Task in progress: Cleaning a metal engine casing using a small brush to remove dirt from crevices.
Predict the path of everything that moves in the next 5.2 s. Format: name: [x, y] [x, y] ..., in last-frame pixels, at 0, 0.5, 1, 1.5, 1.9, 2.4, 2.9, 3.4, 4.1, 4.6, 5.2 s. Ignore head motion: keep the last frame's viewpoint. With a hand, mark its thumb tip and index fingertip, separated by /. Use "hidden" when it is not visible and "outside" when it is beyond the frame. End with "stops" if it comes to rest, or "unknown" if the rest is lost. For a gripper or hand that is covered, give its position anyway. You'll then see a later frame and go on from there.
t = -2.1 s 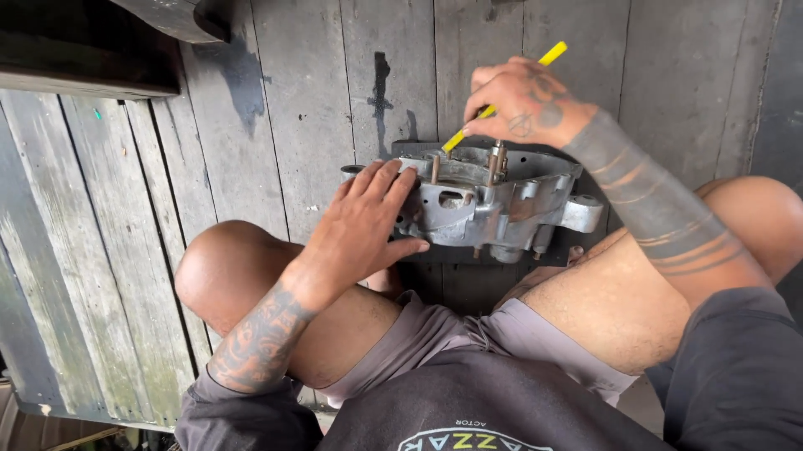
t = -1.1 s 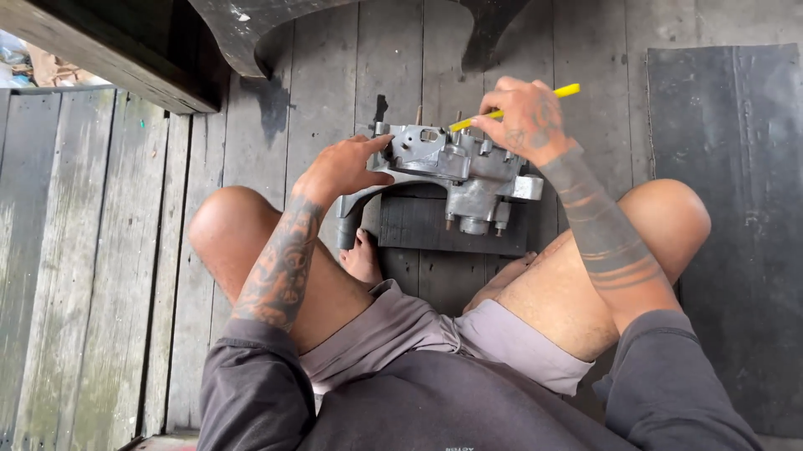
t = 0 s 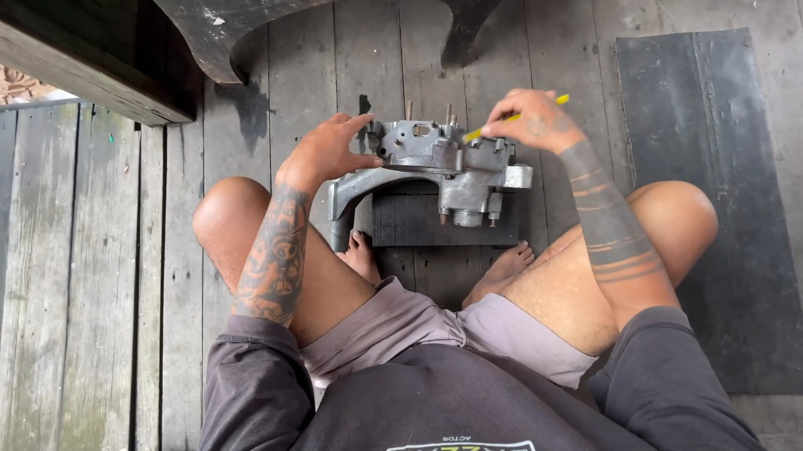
small yellow brush: [516, 118] [526, 109] [503, 130] [521, 115] [488, 142] [519, 116] [500, 132] [512, 126] [507, 141] [535, 117] [526, 118]
left hand: [379, 167]/[367, 117] [374, 161]/[368, 121] [385, 141]/[383, 119] [403, 423]/[420, 448] outside [382, 444]/[410, 439] [388, 146]/[368, 115] [418, 176]/[387, 138] [420, 174]/[387, 136] stops
right hand: [488, 133]/[493, 132] [486, 122]/[497, 122] [481, 137]/[486, 133] [487, 133]/[496, 130] [465, 152]/[474, 149] [481, 133]/[493, 130] [474, 149]/[487, 143] [481, 146]/[500, 139] [483, 154]/[498, 150] [498, 134]/[513, 134] [500, 135]/[506, 137]

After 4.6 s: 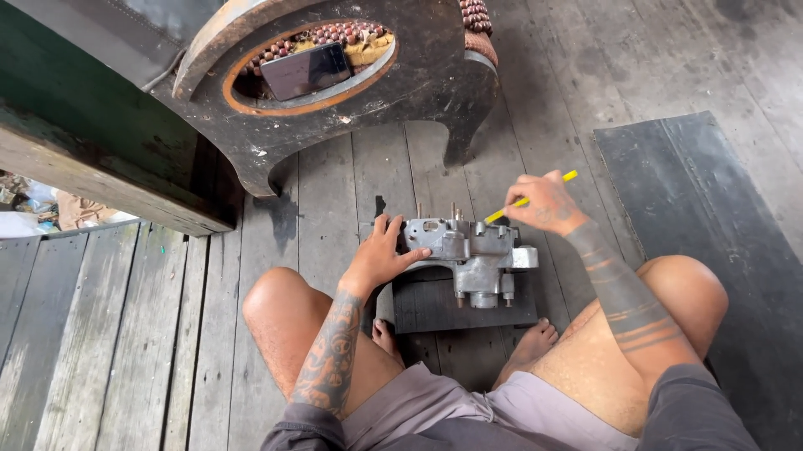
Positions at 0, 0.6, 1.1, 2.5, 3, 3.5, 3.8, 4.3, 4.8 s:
right hand: [498, 214]/[511, 214] [500, 215]/[505, 217] [504, 203]/[509, 203] [509, 206]/[523, 202] [496, 220]/[510, 214] [507, 211]/[520, 208] [510, 210]/[524, 208] [499, 221]/[513, 216] [500, 214]/[516, 211]

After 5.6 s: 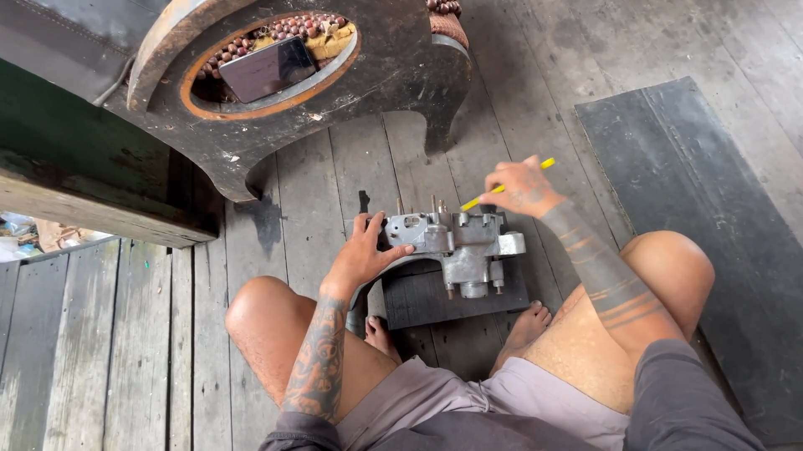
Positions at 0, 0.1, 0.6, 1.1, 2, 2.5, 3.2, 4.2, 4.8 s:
small yellow brush: [506, 187] [507, 185] [486, 211] [488, 207] [470, 236] [533, 190] [521, 203] [525, 208] [549, 197]
silver metal engine casing: [439, 248] [439, 247] [437, 250] [437, 268] [437, 268] [437, 268] [454, 256] [450, 252] [457, 250]
left hand: [413, 247]/[380, 216] [413, 246]/[379, 216] [411, 246]/[379, 217] [434, 236]/[422, 190] [516, 263]/[502, 218] [466, 243]/[460, 198] [437, 231]/[414, 225] [430, 224]/[405, 232] [437, 219]/[409, 225]
right hand: [479, 205]/[493, 201] [480, 204]/[496, 200] [471, 223]/[479, 220] [461, 227]/[468, 224] [457, 229]/[463, 219] [503, 212]/[516, 201] [504, 221]/[516, 211] [506, 222]/[520, 213] [526, 211]/[543, 205]

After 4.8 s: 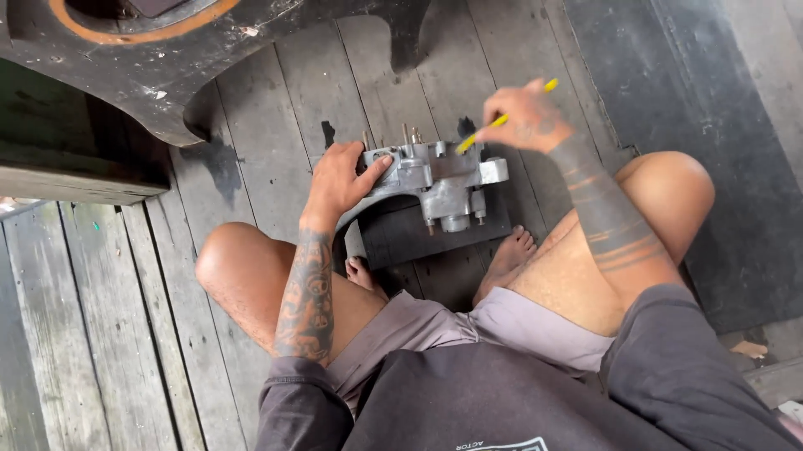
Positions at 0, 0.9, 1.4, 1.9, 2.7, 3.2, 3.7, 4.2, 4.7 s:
small yellow brush: [507, 118] [520, 118] [518, 140] [505, 147] [510, 138] [515, 136] [522, 128] [507, 151] [526, 127]
right hand: [483, 135]/[501, 127] [488, 139]/[507, 131] [493, 159]/[510, 148] [487, 166]/[499, 153] [486, 162]/[503, 151] [492, 156]/[509, 147] [494, 152]/[510, 144] [489, 169]/[500, 160] [488, 152]/[513, 142]

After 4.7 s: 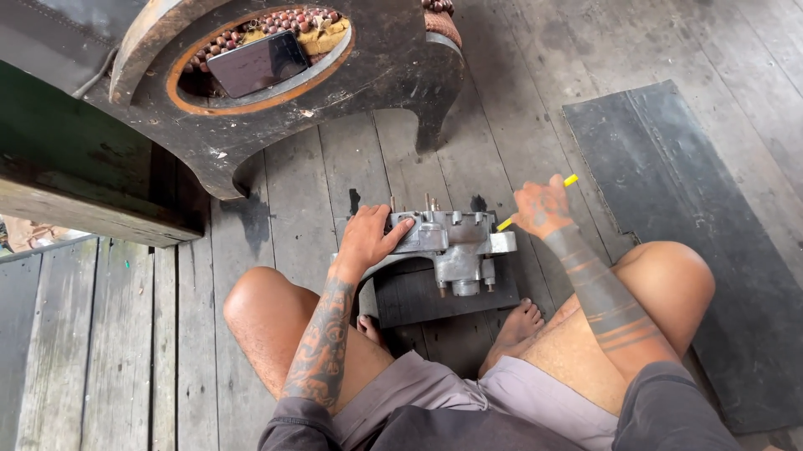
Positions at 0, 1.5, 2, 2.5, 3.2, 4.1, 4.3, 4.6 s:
small yellow brush: [537, 204] [535, 210] [537, 206] [504, 243] [532, 227] [507, 246] [503, 239] [484, 255]
right hand: [501, 223]/[525, 217] [508, 227]/[522, 219] [511, 226]/[525, 215] [489, 254]/[501, 243] [534, 230]/[533, 228] [506, 251]/[509, 245] [501, 243]/[507, 239] [485, 257]/[490, 253]

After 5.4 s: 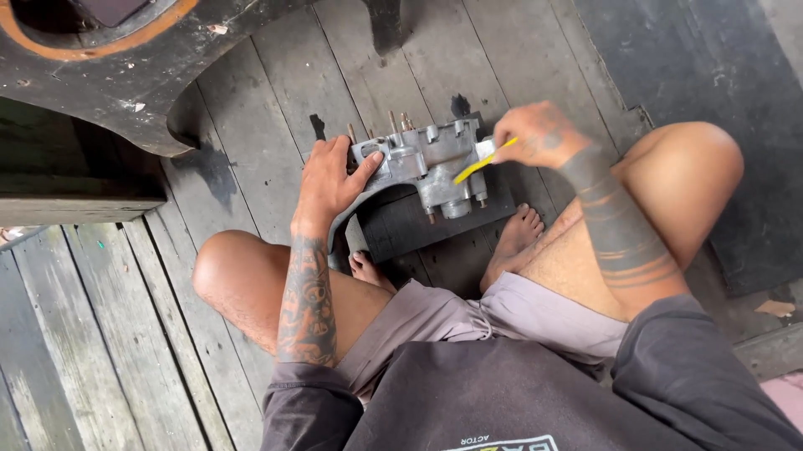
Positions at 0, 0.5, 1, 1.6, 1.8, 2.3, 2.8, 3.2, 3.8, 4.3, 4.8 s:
small yellow brush: [496, 155] [506, 134] [525, 108] [495, 132] [529, 99] [493, 132] [529, 106] [547, 96] [492, 127] [502, 92] [448, 122]
left hand: [382, 157]/[349, 165] [381, 161]/[348, 169] [381, 164]/[352, 171] [382, 160]/[355, 167] [384, 160]/[355, 167] [383, 160]/[354, 166] [382, 160]/[354, 166] [381, 161]/[353, 167] [381, 163]/[353, 168] [372, 160]/[351, 161] [360, 177]/[320, 147]
right hand: [500, 153]/[509, 145] [501, 139]/[505, 134] [511, 120]/[519, 116] [499, 131]/[500, 126] [533, 106]/[535, 100] [495, 130]/[495, 125] [519, 111]/[526, 109] [515, 110]/[538, 103] [492, 129]/[497, 128] [492, 104]/[498, 98] [451, 121]/[456, 114]

